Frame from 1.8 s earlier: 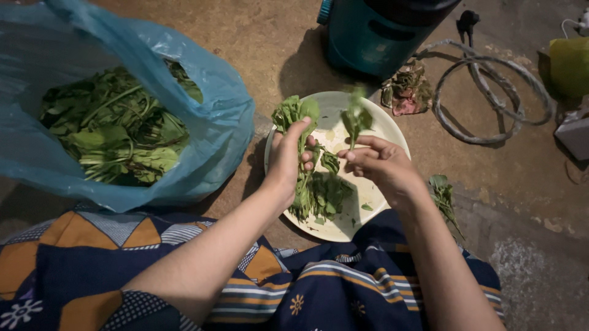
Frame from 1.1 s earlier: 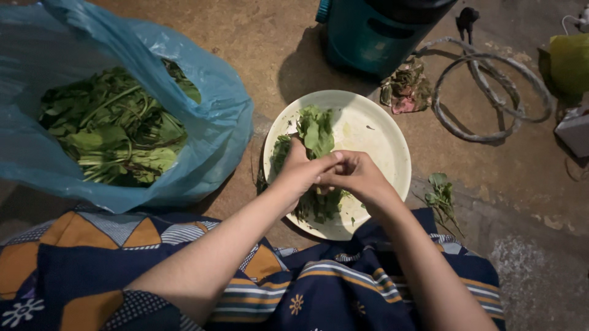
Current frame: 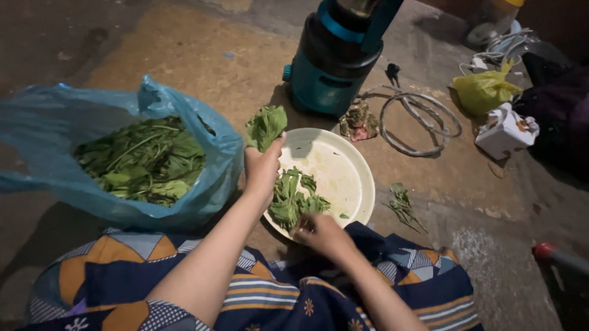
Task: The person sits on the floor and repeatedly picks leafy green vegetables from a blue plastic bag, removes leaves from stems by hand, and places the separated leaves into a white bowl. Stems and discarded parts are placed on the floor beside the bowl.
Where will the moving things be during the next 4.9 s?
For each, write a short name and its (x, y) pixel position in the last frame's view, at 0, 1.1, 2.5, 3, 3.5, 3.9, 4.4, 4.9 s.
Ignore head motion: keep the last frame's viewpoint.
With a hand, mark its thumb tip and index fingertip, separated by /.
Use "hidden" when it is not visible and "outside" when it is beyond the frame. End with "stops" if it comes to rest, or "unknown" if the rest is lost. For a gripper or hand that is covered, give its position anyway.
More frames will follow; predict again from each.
bunch of leafy greens: (266, 131) (268, 133) (270, 137) (268, 138) (270, 141) (272, 143) (274, 143) (281, 143)
thin green stalk: hidden hidden (347, 150) (400, 199) (395, 205) stops
left hand: (283, 136)/(278, 148) (283, 139)/(282, 145) (285, 144)/(284, 155) (283, 145)/(283, 155) (284, 148)/(285, 156) (294, 149)/(289, 155) (302, 159)/(289, 147) (302, 160)/(301, 159)
right hand: (295, 234)/(297, 230) (307, 197)/(307, 197) (341, 178)/(335, 177) (403, 201)/(415, 200) (305, 222)/(298, 215) (311, 203)/(303, 189) (295, 211)/(290, 198) (312, 183)/(313, 172)

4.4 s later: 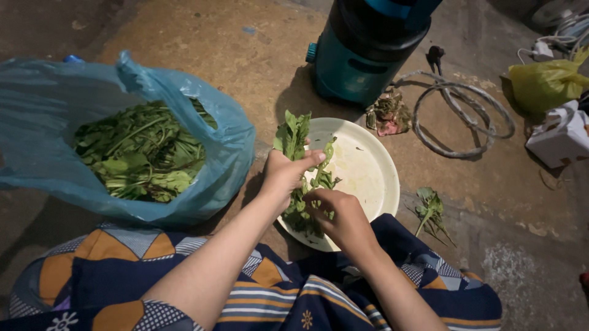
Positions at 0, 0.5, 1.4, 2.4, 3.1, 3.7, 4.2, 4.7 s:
bunch of leafy greens: (293, 138) (301, 139) (323, 158) (324, 159) (329, 163) (310, 149) (310, 148) (299, 143)
small green sprig: (325, 161) (328, 162) (341, 180) (349, 184) hidden hidden hidden hidden
left hand: (323, 158)/(309, 143) (322, 159)/(321, 156) (341, 185)/(336, 168) (343, 188)/(337, 173) (342, 192)/(339, 173) (331, 169)/(324, 161) (333, 170)/(325, 159) (326, 160)/(319, 152)
right hand: (312, 213)/(307, 199) (332, 184)/(333, 172) (351, 179)/(346, 183) (356, 186)/(352, 187) (404, 176)/(408, 174) (460, 202)/(455, 197) (303, 219)/(319, 195) (321, 187)/(319, 191)

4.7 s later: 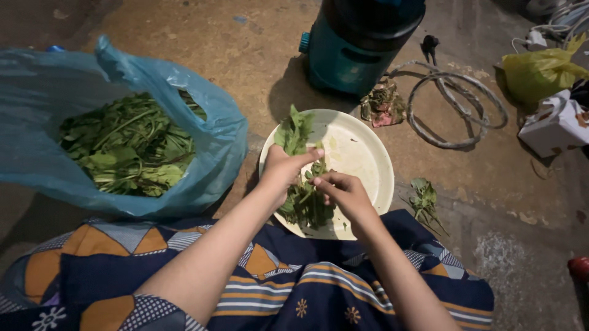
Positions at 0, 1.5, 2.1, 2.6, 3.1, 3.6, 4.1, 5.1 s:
bunch of leafy greens: (294, 135) (277, 128) (284, 132) (280, 133) (297, 140) (303, 141) (306, 144) (324, 148)
dark green sprig: hidden hidden (322, 182) (322, 169) (328, 165) (331, 163) (335, 166) hidden
left hand: (321, 153)/(314, 145) (293, 131)/(289, 148) (313, 144)/(296, 152) (308, 146)/(298, 148) (321, 165)/(313, 154) (330, 165)/(307, 153) (330, 170)/(318, 160) (339, 162)/(331, 167)
right hand: (316, 181)/(314, 185) (331, 187)/(335, 186) (324, 194)/(329, 188) (338, 179)/(332, 173) (338, 180)/(331, 168) (339, 167)/(329, 173) (337, 172)/(335, 170) (361, 152)/(352, 150)

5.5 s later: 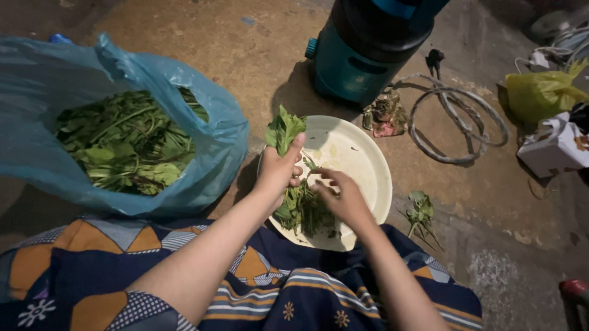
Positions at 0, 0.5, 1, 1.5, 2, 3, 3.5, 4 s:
right hand: (316, 186)/(317, 172) (309, 195)/(305, 189) (356, 181)/(358, 172) (405, 212)/(421, 196) (332, 187)/(333, 184) (315, 174)/(315, 157) (324, 162)/(327, 156) (312, 169)/(305, 160)

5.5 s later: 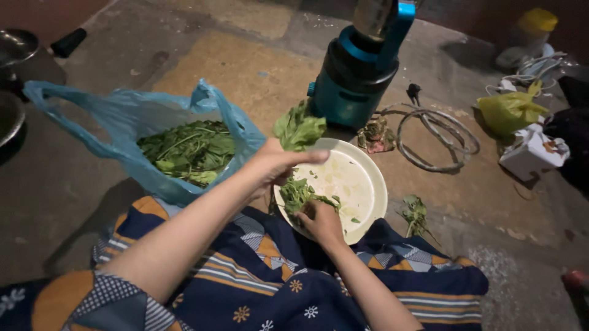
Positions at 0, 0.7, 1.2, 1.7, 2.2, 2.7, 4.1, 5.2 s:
bunch of leafy greens: (298, 131) (290, 148) (295, 170) (301, 165) (300, 156) (278, 145) (277, 140) (276, 139)
single green leaf: (308, 208) (334, 176) (321, 176) (306, 174) hidden hidden hidden hidden
left hand: (319, 158)/(305, 157) (306, 158)/(306, 163) (314, 183)/(312, 188) (302, 158)/(311, 177) (305, 162)/(309, 173) (286, 153)/(289, 160) (287, 151)/(287, 158) (285, 150)/(284, 155)
right hand: (296, 215)/(304, 214) (342, 180)/(344, 181) (327, 184)/(328, 169) (313, 188)/(313, 169) (323, 179)/(326, 166) (318, 189)/(316, 188) (309, 199)/(309, 183) (316, 189)/(327, 195)

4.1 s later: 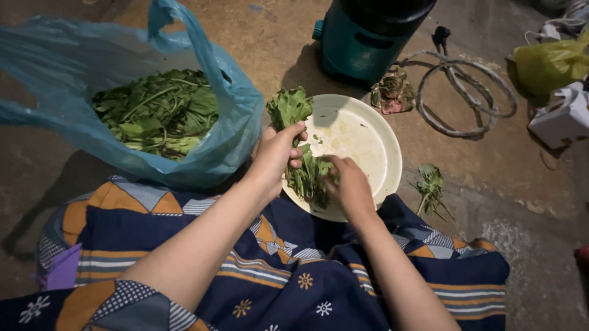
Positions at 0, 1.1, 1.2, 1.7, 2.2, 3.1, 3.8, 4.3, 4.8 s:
bunch of leafy greens: (289, 110) (288, 109) (287, 108) (286, 112) (292, 122) (292, 125) (293, 124) (306, 131) (305, 131)
small green leaf with stem: hidden hidden hidden hidden hidden (333, 165) (335, 155) (338, 150) (337, 146)
left hand: (301, 124)/(301, 133) (299, 124)/(298, 130) (300, 122)/(299, 129) (297, 126)/(296, 131) (312, 133)/(306, 146) (302, 134)/(297, 140) (317, 144)/(308, 139) (331, 147)/(322, 148) (327, 153)/(319, 140)
right hand: (324, 179)/(324, 160) (332, 166)/(343, 172) (326, 167)/(340, 174) (335, 173)/(336, 171) (348, 159)/(340, 159) (336, 169)/(340, 167) (346, 155)/(342, 153) (350, 151)/(345, 144) (345, 155)/(344, 131)

